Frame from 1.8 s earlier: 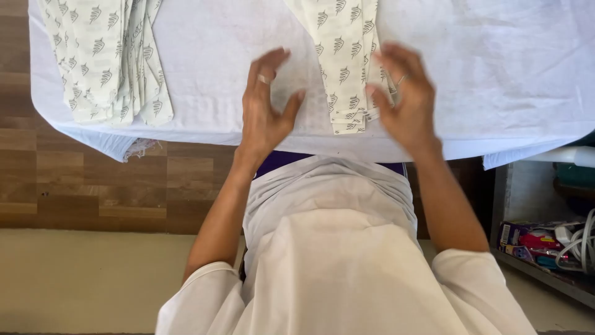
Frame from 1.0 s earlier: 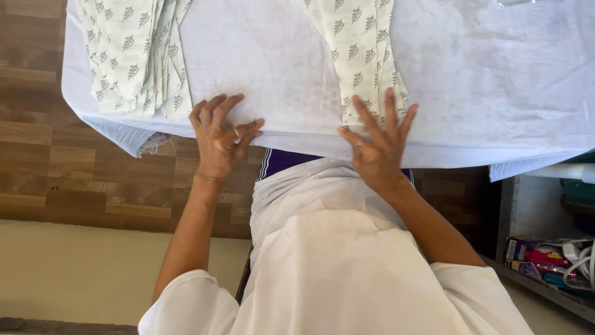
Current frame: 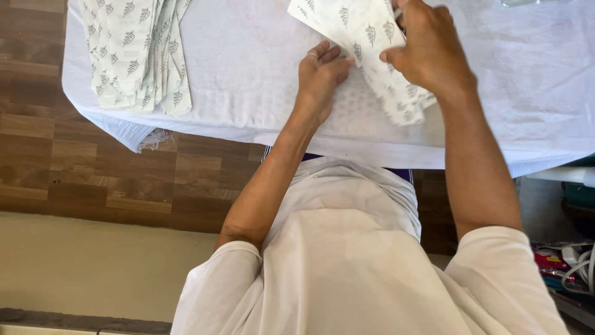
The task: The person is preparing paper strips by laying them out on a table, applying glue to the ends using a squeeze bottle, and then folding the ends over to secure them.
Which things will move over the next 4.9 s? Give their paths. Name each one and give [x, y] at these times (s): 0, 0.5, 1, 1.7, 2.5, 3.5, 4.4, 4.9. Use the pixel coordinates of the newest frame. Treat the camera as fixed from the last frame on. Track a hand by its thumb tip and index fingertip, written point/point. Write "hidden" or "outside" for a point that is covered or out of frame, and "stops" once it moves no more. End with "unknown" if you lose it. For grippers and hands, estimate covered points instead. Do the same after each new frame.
stack of leaf-print paper strips: [363, 39] [325, 38] [342, 35] [358, 54] [375, 71] stops
left hand: [353, 58]/[328, 44] [325, 46]/[298, 29] [327, 46]/[297, 30] [290, 66]/[264, 29] [325, 83]/[311, 43] [328, 83]/[314, 45] [328, 85]/[316, 49] [326, 87]/[314, 50]
right hand: [382, 61]/[388, 18] [402, 48]/[391, 29] [428, 43]/[437, 35] [417, 76]/[436, 66] [461, 75]/[464, 63] [466, 64]/[471, 65] [452, 76]/[464, 64] [454, 77]/[460, 75]

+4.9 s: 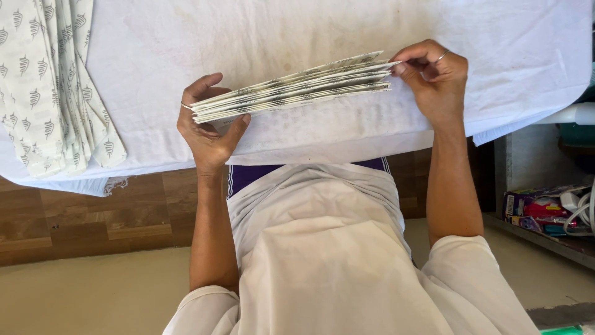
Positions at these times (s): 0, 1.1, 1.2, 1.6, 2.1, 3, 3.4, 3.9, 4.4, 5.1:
right hand: [393, 63]/[398, 61] [372, 72]/[386, 68] [371, 81]/[381, 63] [380, 69]/[379, 61] [387, 80]/[392, 80] [380, 98]/[390, 95] [378, 97]/[393, 88] [364, 111]/[379, 96] [381, 115]/[388, 91] [385, 91]/[388, 84]

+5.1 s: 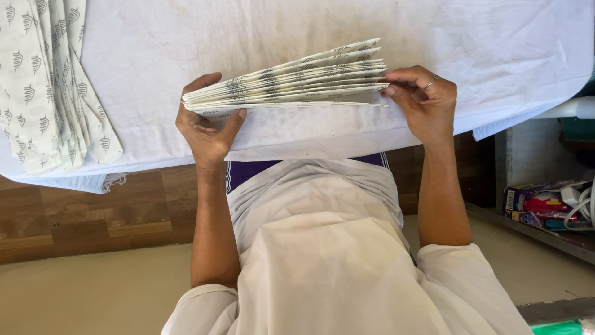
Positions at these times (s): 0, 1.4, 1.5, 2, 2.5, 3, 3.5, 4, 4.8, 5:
left hand: [244, 107]/[214, 79] [244, 106]/[215, 72] [242, 107]/[210, 71] [246, 108]/[216, 77] [247, 110]/[218, 82] [247, 109]/[220, 83] [248, 109]/[220, 83] [247, 109]/[221, 81] [246, 109]/[224, 85] [248, 109]/[228, 86]
right hand: [382, 84]/[385, 77] [355, 93]/[399, 26] [361, 94]/[401, 27] [369, 94]/[381, 55] [390, 75]/[393, 74] [396, 64]/[400, 65] [387, 74]/[408, 58] [402, 77]/[410, 75] [382, 75]/[390, 73] [400, 94]/[409, 33]

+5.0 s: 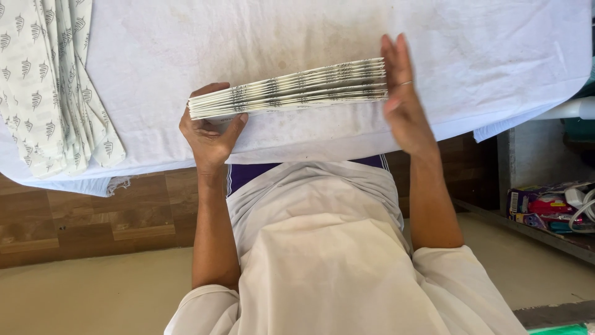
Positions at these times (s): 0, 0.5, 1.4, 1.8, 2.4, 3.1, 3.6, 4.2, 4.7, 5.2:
stack of leaf-print paper strips: [288, 90] [291, 109] [286, 228] [318, 264] [313, 232] [301, 253] [423, 41] hidden hidden hidden
loose pile of leaf-print paper strips: [51, 85] [51, 85] [51, 85] [51, 85] [51, 85] [51, 85] [51, 85] [78, 94] [86, 103] [92, 100]
left hand: [246, 112]/[227, 90] [246, 126]/[227, 103] [367, 234]/[356, 228] [344, 259]/[354, 248] [325, 236]/[340, 188] [324, 238]/[331, 229] [201, 89]/[197, 94] outside [150, 64]/[100, 49] [236, 89]/[211, 56]
right hand: [394, 96]/[402, 36] [377, 106]/[396, 77] [360, 225]/[383, 221] [370, 241]/[375, 224] [365, 192]/[369, 175] [407, 229]/[372, 189] outside outside outside [284, 129]/[272, 105]

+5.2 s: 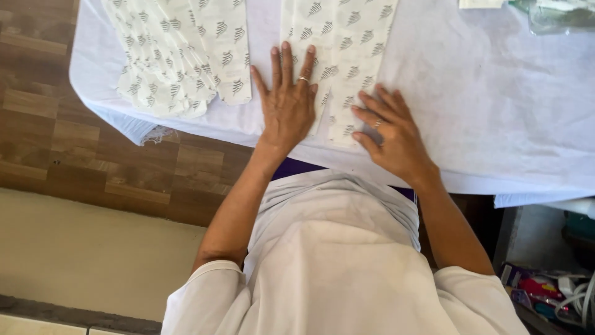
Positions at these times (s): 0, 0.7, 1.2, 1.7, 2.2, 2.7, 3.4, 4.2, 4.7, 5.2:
tapered leaf-print paper strip: [360, 63] [377, 85] [374, 88] [380, 79] [533, 118] [579, 133] [579, 133] [592, 130] outside outside
tapered leaf-print paper strip: [313, 54] [320, 78] [320, 78] [320, 78] [377, 69] [447, 92] [442, 95] [525, 111] [558, 119] [556, 118]
tapered leaf-print paper strip: [290, 45] [290, 60] stops
left hand: [316, 83]/[311, 46] [362, 151]/[361, 145] [359, 140]/[362, 139] [356, 140]/[361, 145] [346, 121]/[369, 104] [414, 143]/[403, 144] [406, 148]/[406, 144] [470, 166]/[489, 145] [507, 166]/[523, 145] [390, 98]/[403, 77]
right hand: [353, 132]/[352, 107] [367, 153]/[372, 146] [368, 143]/[376, 145] [368, 138]/[365, 123] [500, 167]/[504, 152] [482, 156]/[484, 145] [417, 150]/[420, 153] [562, 169]/[568, 157] [561, 168]/[569, 156] [574, 175]/[578, 166]

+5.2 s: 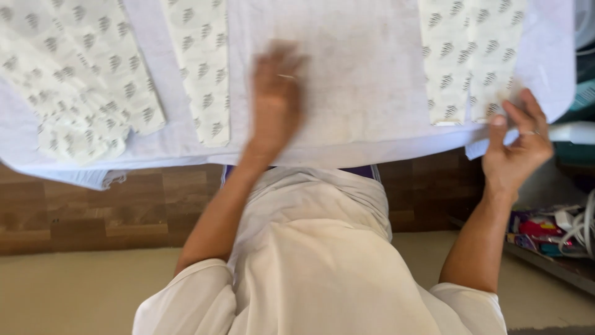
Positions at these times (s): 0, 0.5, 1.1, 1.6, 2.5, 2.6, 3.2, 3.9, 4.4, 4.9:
loose pile of leaf-print paper strips: [79, 79] [79, 79] [79, 79] [79, 79] [79, 79] [79, 79] [97, 98] [123, 88] stops
tapered leaf-print paper strip: [496, 56] [470, 68] [470, 68] [470, 68] [499, 67] [489, 60] [465, 65] stops
tapered leaf-print paper strip: [446, 58] [446, 58] [446, 58] [446, 58] [457, 66] [447, 62] [429, 67] stops
tapered leaf-print paper strip: [202, 67] [322, 65] [317, 75] [318, 76] [402, 64] [391, 65] stops
tapered leaf-print paper strip: hidden hidden hidden hidden hidden hidden [230, 81] [323, 71] [322, 76] [324, 70]
left hand: [295, 86]/[299, 61] [321, 92]/[317, 73] [317, 140]/[316, 138] [310, 136]/[317, 123] [388, 126]/[400, 96] [355, 112]/[354, 85] [226, 90]/[185, 64] [316, 133]/[319, 120] [325, 133]/[324, 131] [324, 130]/[334, 114]
right hand: [497, 115]/[503, 103] [344, 137]/[343, 126] [327, 140]/[330, 138] [334, 131]/[336, 132] [440, 118]/[442, 105] [439, 117]/[438, 104] [352, 120]/[350, 106] [325, 139]/[328, 121] [332, 134]/[337, 133] [372, 124]/[366, 116]

